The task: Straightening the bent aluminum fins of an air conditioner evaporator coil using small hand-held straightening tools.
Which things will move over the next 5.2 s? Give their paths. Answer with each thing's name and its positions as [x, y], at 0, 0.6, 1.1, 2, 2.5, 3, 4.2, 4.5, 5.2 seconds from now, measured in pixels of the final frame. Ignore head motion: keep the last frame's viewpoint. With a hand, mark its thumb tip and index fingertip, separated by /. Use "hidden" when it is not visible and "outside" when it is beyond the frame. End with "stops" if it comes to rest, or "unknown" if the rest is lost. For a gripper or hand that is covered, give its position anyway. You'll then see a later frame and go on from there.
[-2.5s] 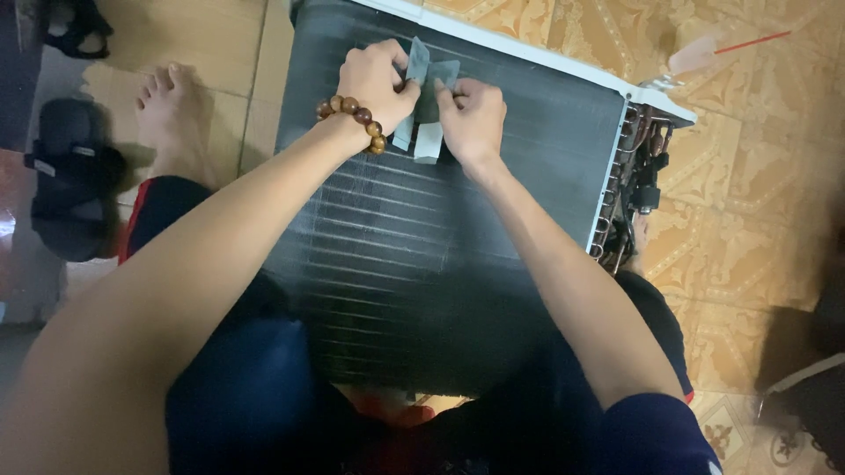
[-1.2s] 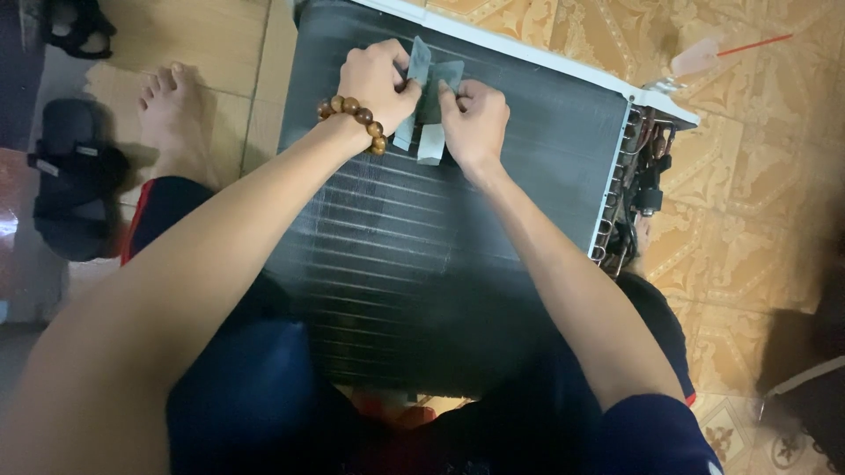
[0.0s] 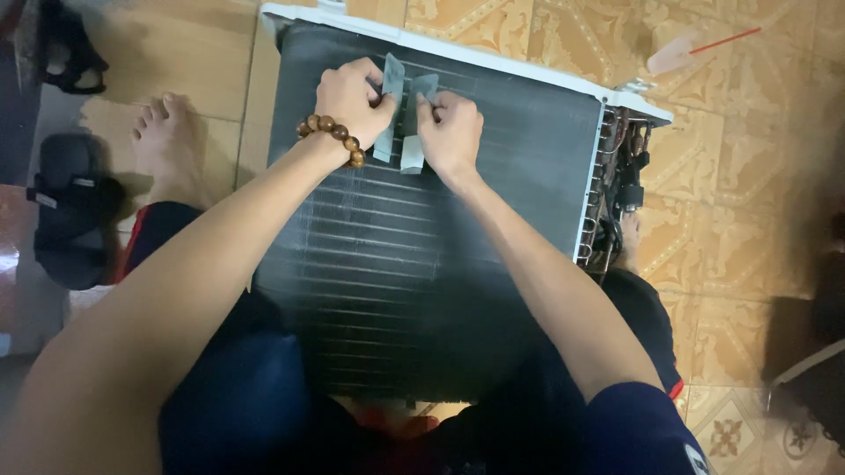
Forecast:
flat grey metal fin tool: [388, 108] [389, 96] [367, 98] [386, 124] [391, 95] stops
grey metal fin tool with white end: [419, 124] [471, 111] [523, 123] [488, 137] [479, 106] [469, 107] stops
left hand: [386, 97]/[380, 89] [382, 88]/[379, 76] [385, 101]/[366, 88] [402, 142]/[408, 93] [406, 115]/[426, 89] [409, 110]/[426, 92] [406, 106]/[416, 88] [407, 104]/[413, 89] [409, 103]/[410, 92]
right hand: [424, 102]/[430, 125] [483, 86]/[475, 97] [524, 93]/[514, 106] [464, 151]/[492, 109] [473, 131]/[464, 82] [461, 125]/[452, 96] stops

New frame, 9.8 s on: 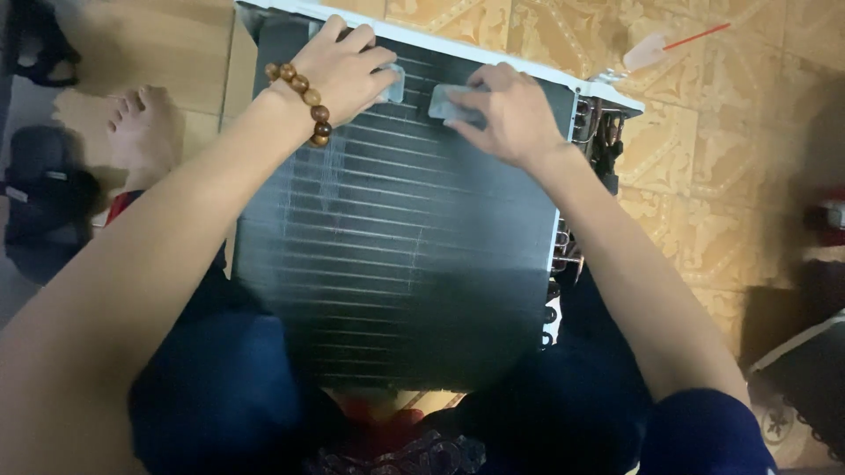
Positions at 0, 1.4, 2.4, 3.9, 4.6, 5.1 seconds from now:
flat grey metal fin tool: [364, 73] [365, 91] [366, 94] [368, 89] [370, 71] [343, 104]
grey metal fin tool with white end: [465, 107] [432, 104] [430, 109] [428, 106] [440, 76] [493, 154]
left hand: [381, 89]/[388, 69] [381, 89]/[381, 88] [380, 94]/[379, 92] [386, 90]/[383, 82] [387, 69]/[394, 48] [377, 118]/[367, 60]
right hand: [459, 123]/[452, 94] [428, 116]/[420, 95] [425, 120]/[420, 100] [420, 120]/[414, 95] [441, 95]/[432, 63] [468, 166]/[481, 119]

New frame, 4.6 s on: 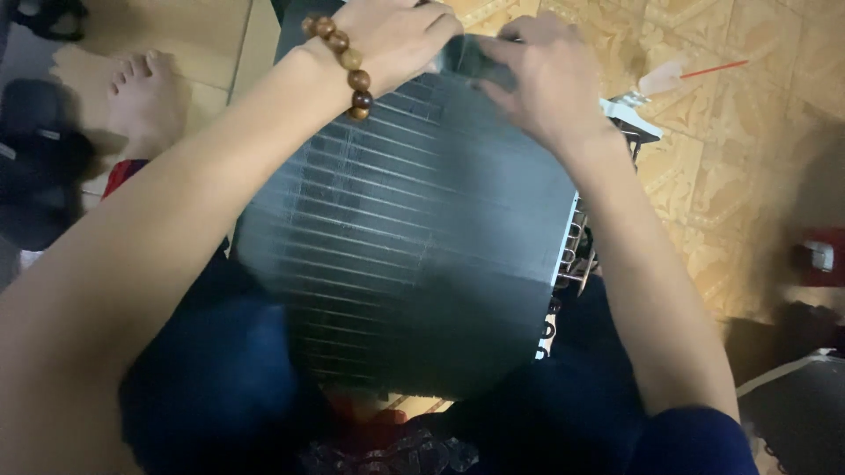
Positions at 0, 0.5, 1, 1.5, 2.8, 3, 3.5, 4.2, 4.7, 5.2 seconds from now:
flat grey metal fin tool: [416, 46] [386, 77] [425, 158] [417, 174] [421, 187] [422, 188] [421, 188] [419, 188] [419, 193] [419, 197]
grey metal fin tool with white end: [488, 62] [529, 151] [532, 168] [488, 193] [447, 196] [445, 197] [446, 196] [444, 194] [442, 198] [440, 202]
left hand: [434, 47]/[445, 25] [420, 96]/[419, 33] [446, 153]/[440, 109] [432, 159]/[416, 145] [428, 163]/[414, 163] [427, 163]/[413, 164] [426, 164]/[413, 165] [423, 166]/[411, 165] [424, 170]/[413, 166] [429, 175]/[415, 175]
right hand: [485, 82]/[483, 47] [502, 160]/[521, 113] [534, 146]/[544, 158] [487, 173]/[490, 181] [447, 176]/[451, 186] [446, 177]/[449, 187] [448, 178]/[455, 189] [447, 176]/[459, 191] [448, 180]/[453, 194] [446, 184]/[449, 199]

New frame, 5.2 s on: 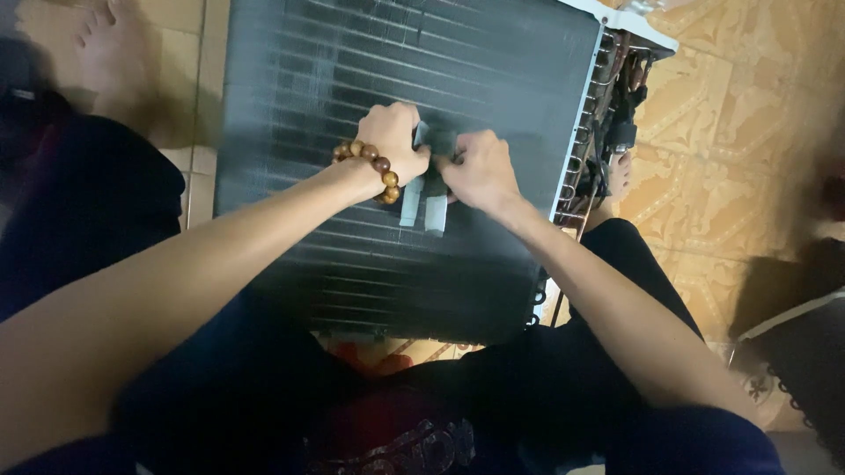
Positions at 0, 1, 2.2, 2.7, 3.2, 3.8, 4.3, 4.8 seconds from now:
flat grey metal fin tool: [415, 174] [415, 200] [394, 103] [300, 221] [323, 272] [337, 273] [337, 265] [339, 252]
grey metal fin tool with white end: [438, 181] [429, 211] [435, 188] [443, 253] [416, 295] [403, 280] [398, 269] [449, 259]
left hand: [425, 148]/[408, 150] [427, 171]/[413, 166] [388, 85]/[410, 82] [318, 216]/[305, 185] [335, 264]/[315, 246] [344, 265]/[329, 244] [346, 254]/[327, 239] [323, 233]/[348, 239]
right hand: [444, 160]/[448, 177] [429, 183]/[437, 199] [433, 163]/[423, 154] [434, 236]/[428, 238] [408, 284]/[407, 298] [392, 278]/[398, 290] [387, 263]/[405, 298] [477, 231]/[422, 257]

